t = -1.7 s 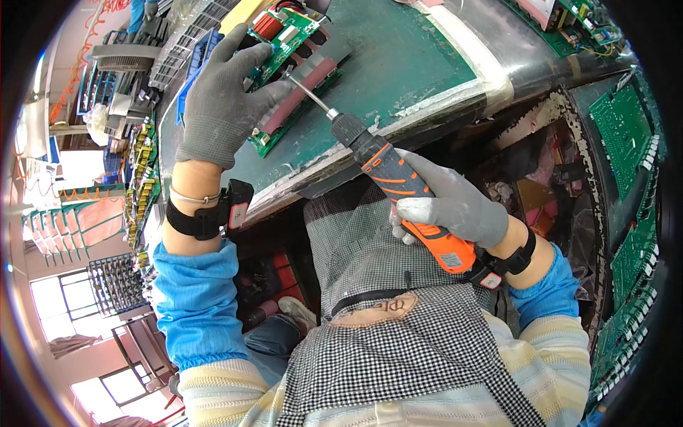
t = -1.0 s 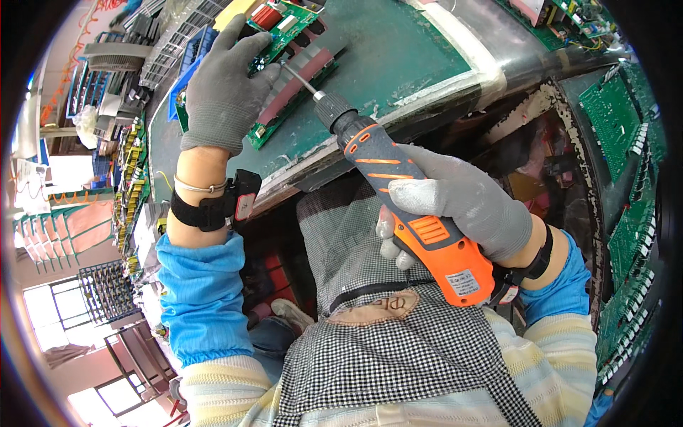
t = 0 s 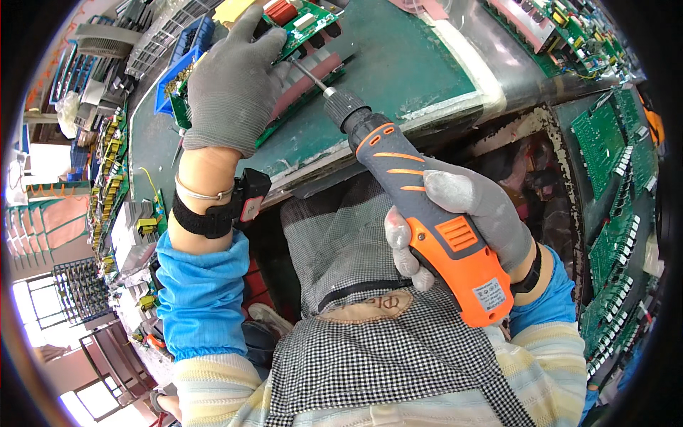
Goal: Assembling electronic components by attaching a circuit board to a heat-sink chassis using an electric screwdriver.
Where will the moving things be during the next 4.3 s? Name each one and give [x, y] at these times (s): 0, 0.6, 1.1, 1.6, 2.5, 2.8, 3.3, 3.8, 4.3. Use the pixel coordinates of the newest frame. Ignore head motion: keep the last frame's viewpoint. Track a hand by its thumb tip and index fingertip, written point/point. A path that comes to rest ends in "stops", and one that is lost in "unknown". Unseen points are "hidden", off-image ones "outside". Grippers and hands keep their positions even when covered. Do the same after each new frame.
orange and grey electric screwdriver: [422, 208] [400, 219] [405, 217] [501, 149] [401, 88] [386, 82] [388, 67] stops
green circuit board assembly with red components: [283, 53] [268, 59] [277, 52] [261, 69] stops
left hand: [280, 64]/[283, 33] [288, 65]/[267, 48] [287, 60]/[270, 41] [179, 130]/[153, 102] [209, 154]/[211, 139] [209, 153]/[208, 137] [201, 155]/[205, 139] [192, 156]/[209, 132] [190, 156]/[205, 132]
right hand: [428, 177]/[381, 180] [391, 190]/[367, 183] [394, 191]/[366, 181] [523, 142]/[476, 116] [377, 81]/[391, 52] [366, 84]/[386, 49] [397, 96]/[400, 67] [404, 53]/[394, 45] [487, 12]/outside

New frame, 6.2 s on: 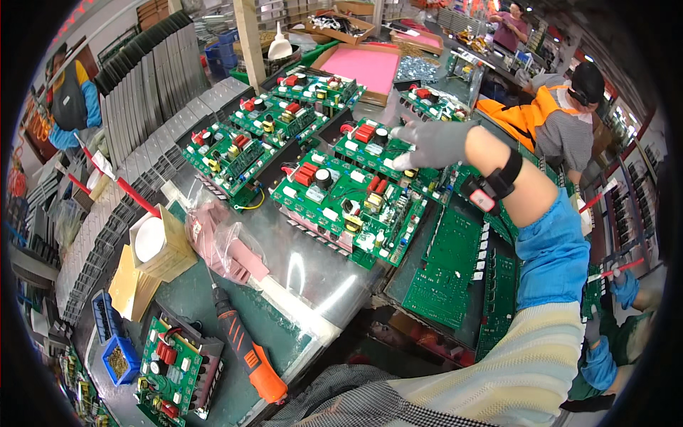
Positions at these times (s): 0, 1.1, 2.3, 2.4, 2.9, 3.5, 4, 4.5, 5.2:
green circuit board assembly with red components: [176, 371] [176, 371] [176, 371] [176, 371] [176, 371] [174, 374] [167, 378] [313, 261] [346, 215]
green circuit board assembly with red components: [347, 205] [347, 205] [353, 192] [374, 177] [408, 125] [420, 126] stops
green circuit board assembly with red components: [386, 153] [416, 116] [453, 136] stops
left hand: [177, 422]/[165, 419] [178, 417]/[165, 417] [177, 414]/[162, 411] [178, 414]/[163, 411] [182, 415]/[165, 410] [146, 411]/[147, 394] outside/[126, 407] [245, 347]/[268, 323] [238, 389]/[260, 362]
right hand: [402, 164]/[403, 136] [427, 119]/[428, 118] [372, 210]/[361, 176] [386, 189]/[379, 158] [417, 137]/[414, 111] [207, 288]/[178, 284] [186, 283]/[165, 256] [350, 163]/[334, 142] [345, 244]/[331, 198]

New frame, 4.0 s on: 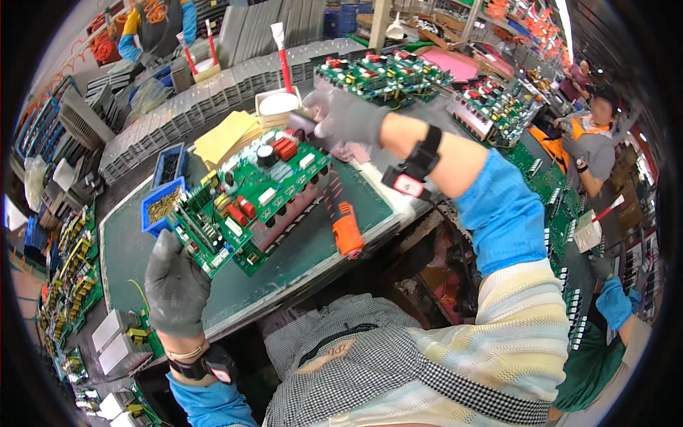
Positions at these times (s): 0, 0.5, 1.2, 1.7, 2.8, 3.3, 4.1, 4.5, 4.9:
green circuit board assembly with red components: [254, 197] [411, 155] [437, 137] [452, 129] [464, 112] stops
circuit board with two silver heat sinks on top: [123, 342] [123, 342] [123, 342] [123, 342] [123, 342] [121, 341] [245, 233] [261, 232] [261, 232]
left hand: [163, 239]/[184, 208] [375, 164]/[392, 158] [340, 209]/[359, 203] [232, 270]/[253, 253] [107, 390]/[101, 378] [88, 342]/[97, 344] [182, 280]/[194, 261] [179, 260]/[173, 240] [217, 254]/[217, 246]
right hand: [318, 130]/[305, 109] [444, 110]/[435, 96] [433, 153]/[427, 127] [466, 137]/[469, 123] [175, 287]/[163, 265] [104, 302]/[118, 314] [287, 147]/[274, 165] [305, 170]/[296, 173] [309, 151]/[293, 144]

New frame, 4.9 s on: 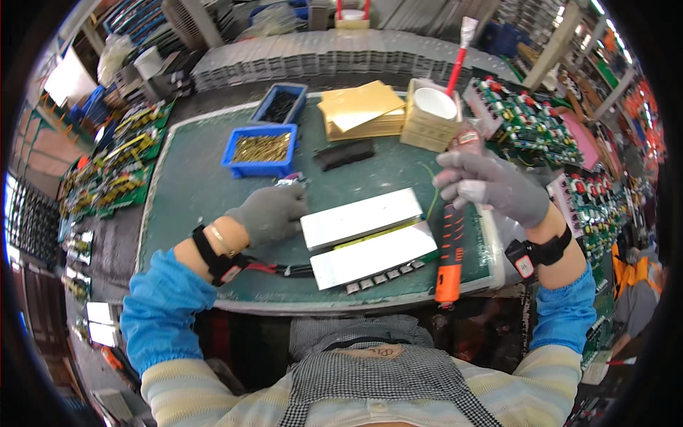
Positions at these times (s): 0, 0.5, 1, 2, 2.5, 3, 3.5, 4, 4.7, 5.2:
circuit board with two silver heat sinks on top: [368, 241] [368, 241] [366, 240] [372, 227] [366, 206] [366, 197] [355, 203] stops
red-handled brush: [459, 62] [459, 62] [468, 74] [571, 103] [492, 134] [476, 159] [505, 158] [454, 145] [438, 122] [501, 128]
left hand: [298, 225]/[301, 217] [301, 301]/[289, 227] [330, 295]/[305, 221] [329, 290]/[316, 230] [290, 246]/[302, 249] [290, 233]/[304, 244] [291, 220]/[307, 245] [301, 213]/[312, 246] [303, 216]/[312, 245] [298, 218]/[311, 244]
right hand: [463, 186]/[442, 162] [451, 134]/[450, 118] [450, 147]/[451, 135] [553, 95]/[540, 71] [466, 141]/[464, 136] [451, 163]/[457, 150] [490, 161]/[490, 136] [383, 176]/[396, 151] [371, 170]/[383, 146] [444, 156]/[455, 136]

